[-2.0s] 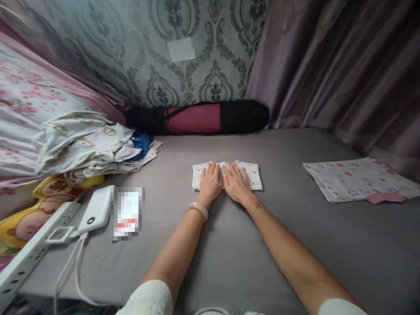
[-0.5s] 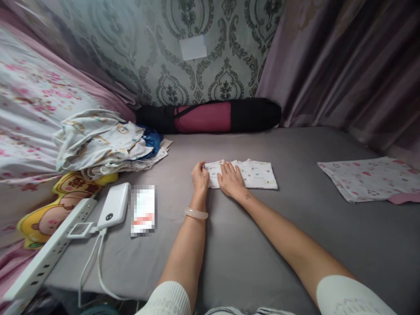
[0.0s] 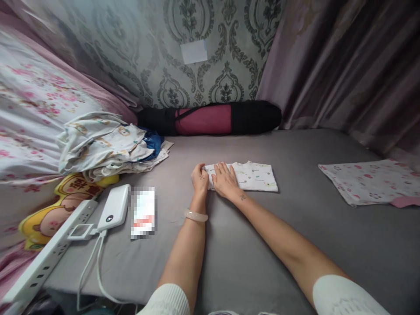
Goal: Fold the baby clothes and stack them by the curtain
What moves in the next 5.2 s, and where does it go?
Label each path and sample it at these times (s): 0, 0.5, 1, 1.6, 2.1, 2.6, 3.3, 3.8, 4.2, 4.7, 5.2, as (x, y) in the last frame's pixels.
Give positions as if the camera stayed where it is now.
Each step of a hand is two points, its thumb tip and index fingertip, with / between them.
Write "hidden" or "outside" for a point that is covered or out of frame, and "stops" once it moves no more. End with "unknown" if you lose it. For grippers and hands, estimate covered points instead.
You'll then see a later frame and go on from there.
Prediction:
left hand: (202, 170)/(206, 164) (199, 168)/(202, 163) (195, 164)/(199, 161) (210, 167)/(212, 162) (213, 169)/(214, 163) (214, 171)/(215, 164) (215, 172)/(217, 166) (217, 173)/(220, 167) (219, 174)/(222, 167) (227, 174)/(223, 165) (218, 169)/(217, 165)
right hand: (214, 175)/(216, 166) (211, 176)/(213, 167) (205, 178)/(207, 168) (217, 174)/(217, 165) (225, 172)/(226, 164) (226, 173)/(228, 164) (236, 171)/(238, 164) (242, 171)/(245, 164) (250, 168)/(251, 162) (249, 169)/(252, 163) (257, 167)/(255, 163)

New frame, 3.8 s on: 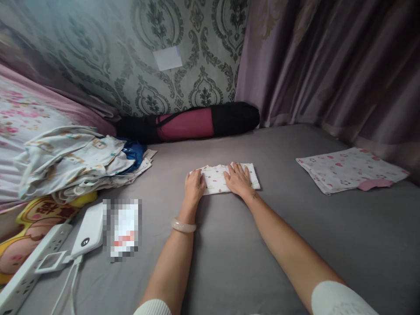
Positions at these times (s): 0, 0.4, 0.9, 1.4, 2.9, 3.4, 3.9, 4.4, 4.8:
white baby top with tiny print: (225, 179) (225, 179) (225, 179) (224, 178) (224, 187) stops
left hand: (201, 178)/(203, 171) (202, 178)/(206, 171) (211, 177)/(207, 169) (202, 173)/(202, 169) (193, 201)/(206, 197) (216, 180)/(216, 174) (222, 185)/(217, 176) (214, 185)/(207, 176) (208, 185)/(202, 176)
right hand: (225, 173)/(229, 166) (232, 169)/(234, 163) (232, 170)/(235, 163) (240, 167)/(238, 163) (257, 193)/(247, 194) (228, 178)/(223, 173) (225, 185)/(224, 174) (233, 182)/(234, 172) (240, 180)/(241, 171)

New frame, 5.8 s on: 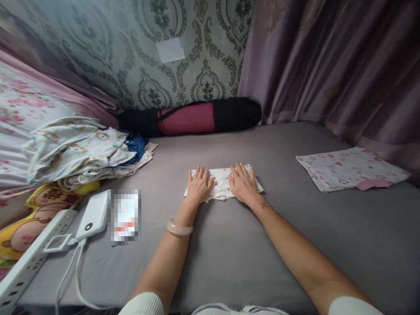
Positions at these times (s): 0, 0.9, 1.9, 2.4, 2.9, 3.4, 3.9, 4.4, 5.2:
left hand: (214, 179)/(209, 170) (204, 169)/(211, 170) (183, 166)/(191, 168) (182, 166)/(190, 168) (178, 166)/(186, 167) (178, 166)/(187, 168) (181, 166)/(189, 169) (202, 177)/(205, 171) (215, 180)/(214, 173)
right hand: (230, 176)/(231, 167) (217, 180)/(218, 169) (207, 182)/(211, 171) (197, 183)/(203, 171) (190, 180)/(194, 170) (189, 181)/(192, 171) (197, 184)/(200, 172) (209, 182)/(208, 172) (220, 180)/(223, 169)

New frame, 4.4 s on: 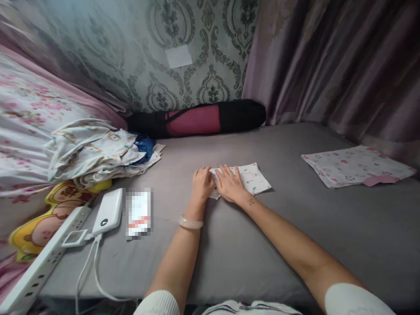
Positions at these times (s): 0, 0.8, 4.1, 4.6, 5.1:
white baby top with tiny print: (230, 181) (230, 181) (244, 178) (305, 174) (344, 165)
left hand: (210, 175)/(213, 170) (223, 179)/(222, 172) (233, 163)/(225, 163) (288, 162)/(281, 164) (322, 158)/(313, 160)
right hand: (218, 180)/(216, 171) (228, 178)/(230, 168) (273, 174)/(273, 176) (337, 170)/(339, 170) (387, 142)/(394, 137)

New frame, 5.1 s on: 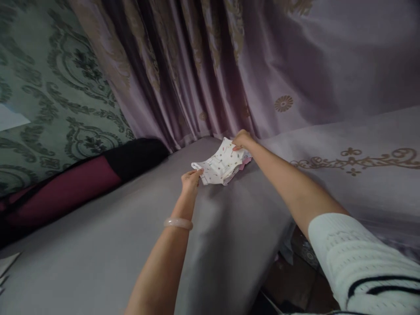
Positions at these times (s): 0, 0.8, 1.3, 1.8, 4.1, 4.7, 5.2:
white baby top with tiny print: (220, 166) (230, 156) (229, 157) (228, 155) (204, 175) stops
left hand: (204, 169)/(201, 173) (219, 161)/(214, 167) (220, 163)/(215, 169) (218, 165)/(215, 169) (147, 234)/(149, 236) outside unknown
right hand: (229, 142)/(231, 138) (239, 141)/(236, 140) (240, 145)/(237, 142) unknown

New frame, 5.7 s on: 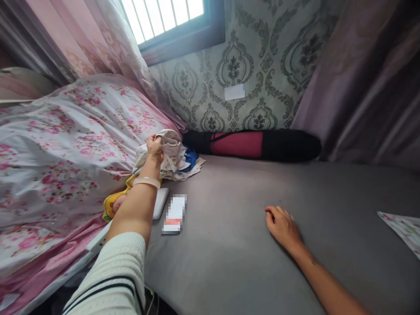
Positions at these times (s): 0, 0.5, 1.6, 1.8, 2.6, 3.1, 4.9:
lion-print baby shirt: (164, 151) (233, 165) (291, 219) (289, 218) (283, 220) (277, 208) (301, 229)
left hand: (162, 134)/(159, 134) (221, 137)/(219, 139) (293, 191)/(286, 197) (283, 190)/(275, 184) (236, 192)/(233, 191) (230, 155)/(230, 156) (235, 147)/(233, 151)
right hand: (269, 213)/(264, 212) (274, 207)/(269, 206) (299, 199)/(295, 189) (297, 195)/(295, 190) (312, 202)/(304, 197) (345, 164)/(343, 166) unknown

